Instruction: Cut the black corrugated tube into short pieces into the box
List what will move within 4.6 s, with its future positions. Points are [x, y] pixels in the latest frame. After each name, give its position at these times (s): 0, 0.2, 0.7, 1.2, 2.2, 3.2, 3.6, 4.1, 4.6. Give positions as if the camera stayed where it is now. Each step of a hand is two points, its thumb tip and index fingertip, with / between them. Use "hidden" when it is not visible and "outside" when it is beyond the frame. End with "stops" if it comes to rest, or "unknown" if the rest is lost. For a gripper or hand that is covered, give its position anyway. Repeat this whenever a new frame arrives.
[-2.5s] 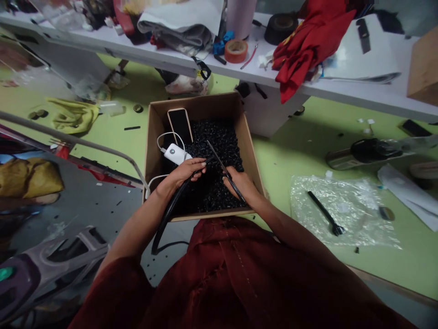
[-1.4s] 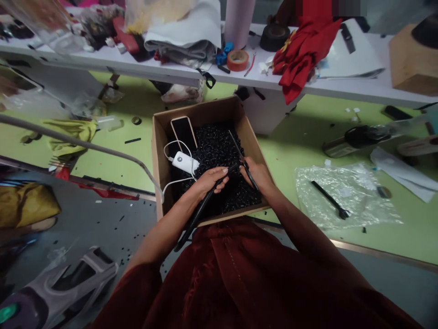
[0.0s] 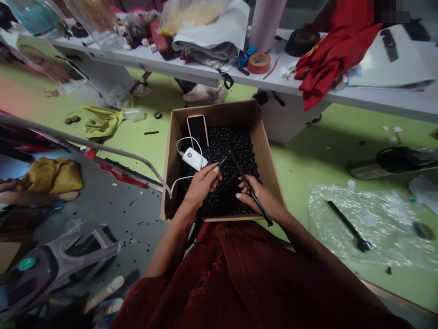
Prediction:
large black-handled scissors: [244, 179] [241, 185] [239, 188] [239, 186] [246, 166] [243, 174] [242, 176] [241, 182] [241, 182]
left hand: [221, 169]/[224, 168] [222, 173]/[224, 165] [222, 176]/[226, 176] [223, 177]/[226, 181] [231, 184]/[226, 166] [219, 168]/[219, 173] [216, 168]/[218, 167] [219, 172]/[222, 166] [220, 173]/[224, 172]
right hand: [238, 195]/[239, 179] [233, 196]/[233, 181] [231, 197]/[230, 182] [240, 193]/[234, 189] [234, 177]/[236, 170] [237, 182]/[237, 177] [237, 188]/[237, 174] [234, 191]/[233, 178] [238, 186]/[235, 183]

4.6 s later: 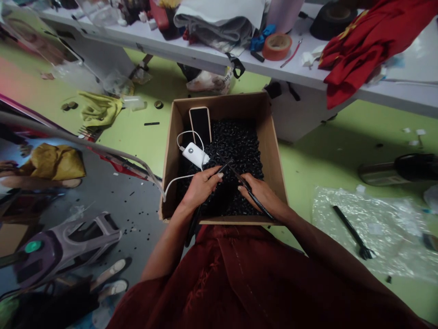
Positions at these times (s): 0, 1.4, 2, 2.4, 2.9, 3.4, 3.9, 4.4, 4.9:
large black-handled scissors: [244, 184] [248, 166] [245, 171] [241, 185] [247, 181] [247, 185] [247, 185] [247, 185] [250, 177]
left hand: [223, 174]/[227, 172] [235, 196]/[233, 185] [220, 171]/[223, 176] [219, 170]/[218, 179] [218, 169]/[223, 171] [222, 174]/[224, 165] [223, 176]/[226, 166] stops
right hand: [241, 188]/[237, 184] [240, 180]/[239, 170] [239, 180]/[239, 168] [236, 193]/[235, 184] [241, 188]/[240, 173] [239, 193]/[238, 177] [240, 187]/[239, 183] [243, 187]/[242, 186] [244, 182]/[243, 178]

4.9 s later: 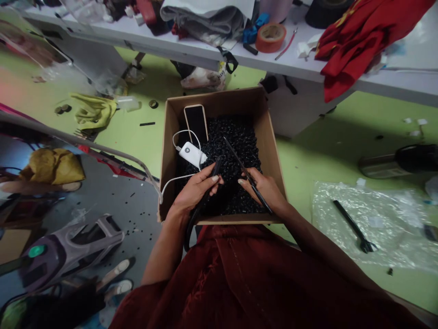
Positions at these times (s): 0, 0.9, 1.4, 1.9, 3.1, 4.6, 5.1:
black corrugated tube: [196, 209] [198, 209] [198, 211] [197, 213] [192, 220] [196, 212] [196, 212]
large black-handled scissors: [248, 175] [239, 185] [244, 182] [245, 185] [244, 184] stops
left hand: [221, 177]/[224, 168] [219, 177]/[220, 166] [218, 174]/[219, 169] [218, 177]/[221, 163] [218, 179]/[222, 168] [218, 177]/[218, 171] [215, 170]/[217, 163]
right hand: [241, 181]/[241, 177] [234, 192]/[231, 185] [236, 186]/[235, 175] [237, 191]/[234, 175] [243, 188]/[238, 186] [237, 184]/[235, 174] [236, 184]/[235, 172]

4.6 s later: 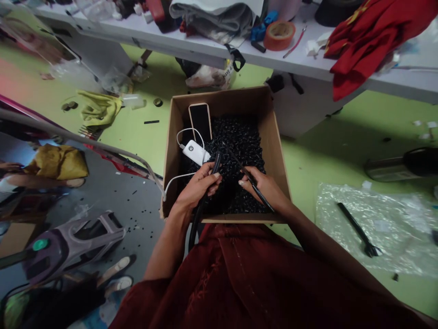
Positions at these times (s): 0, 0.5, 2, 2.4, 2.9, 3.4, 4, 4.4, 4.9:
black corrugated tube: [200, 208] [200, 208] [197, 216] [196, 215] [195, 216] [198, 210] [203, 205] stops
large black-handled scissors: [250, 179] [249, 180] [246, 183] [248, 183] [248, 186] [250, 177] [249, 174] [248, 178] [251, 170]
left hand: [223, 175]/[222, 169] [219, 168]/[222, 160] [221, 175]/[224, 163] [222, 176]/[225, 163] [221, 176]/[224, 163] [224, 178]/[226, 162] [219, 167]/[221, 159] [221, 169]/[223, 169] [220, 169]/[226, 169]
right hand: [241, 182]/[239, 173] [240, 183]/[238, 170] [238, 190]/[236, 175] [240, 186]/[238, 180] [247, 186]/[244, 185] [245, 181]/[243, 177] [243, 180]/[242, 172] [240, 185]/[238, 174] [244, 178]/[244, 168]

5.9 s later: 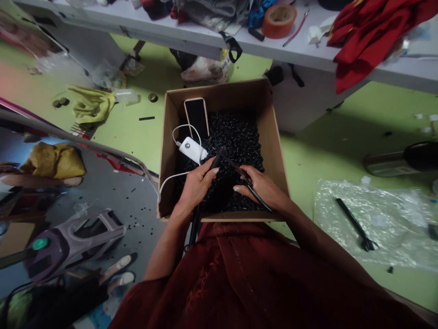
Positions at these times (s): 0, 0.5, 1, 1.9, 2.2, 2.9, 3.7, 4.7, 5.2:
black corrugated tube: [196, 213] [196, 214] [196, 214] [194, 217] [193, 217] [193, 218] [205, 197] [198, 188] [199, 186]
large black-handled scissors: [245, 178] [245, 179] [245, 179] [246, 179] [247, 180] [247, 178] [257, 160] [250, 153] [250, 153]
left hand: [218, 170]/[219, 157] [219, 171]/[220, 158] [219, 170]/[220, 157] [220, 174]/[223, 162] [221, 177]/[223, 163] [219, 175]/[221, 162] [233, 146]/[235, 145] [216, 144]/[219, 136] [217, 144]/[218, 137]
right hand: [236, 187]/[236, 170] [235, 188]/[235, 170] [236, 186]/[235, 169] [246, 184]/[240, 179] [247, 185]/[242, 181] [249, 182]/[244, 178] [250, 172]/[248, 166] [242, 162]/[244, 148] [244, 161]/[246, 151]

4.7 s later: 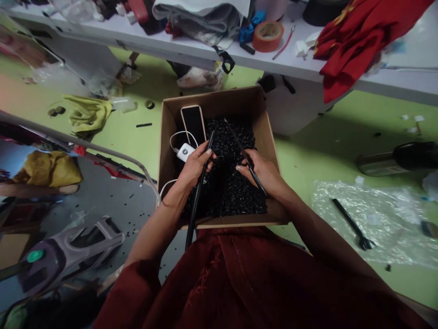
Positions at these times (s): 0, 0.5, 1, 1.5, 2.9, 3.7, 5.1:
black corrugated tube: [197, 195] [198, 193] [198, 194] [198, 193] [195, 199] [194, 200] [192, 202]
large black-handled scissors: [246, 159] [246, 158] [244, 162] [245, 164] [246, 167] [246, 168] [243, 169]
left hand: [213, 151]/[216, 143] [214, 151]/[215, 144] [216, 150]/[216, 142] [215, 150]/[217, 142] [220, 156]/[223, 147] [222, 158]/[224, 151] [220, 165]/[219, 170]
right hand: [239, 168]/[241, 154] [241, 167]/[242, 157] [240, 169]/[241, 161] [239, 170]/[240, 162] [238, 171]/[238, 162] [243, 172]/[239, 167] [245, 175]/[243, 173]

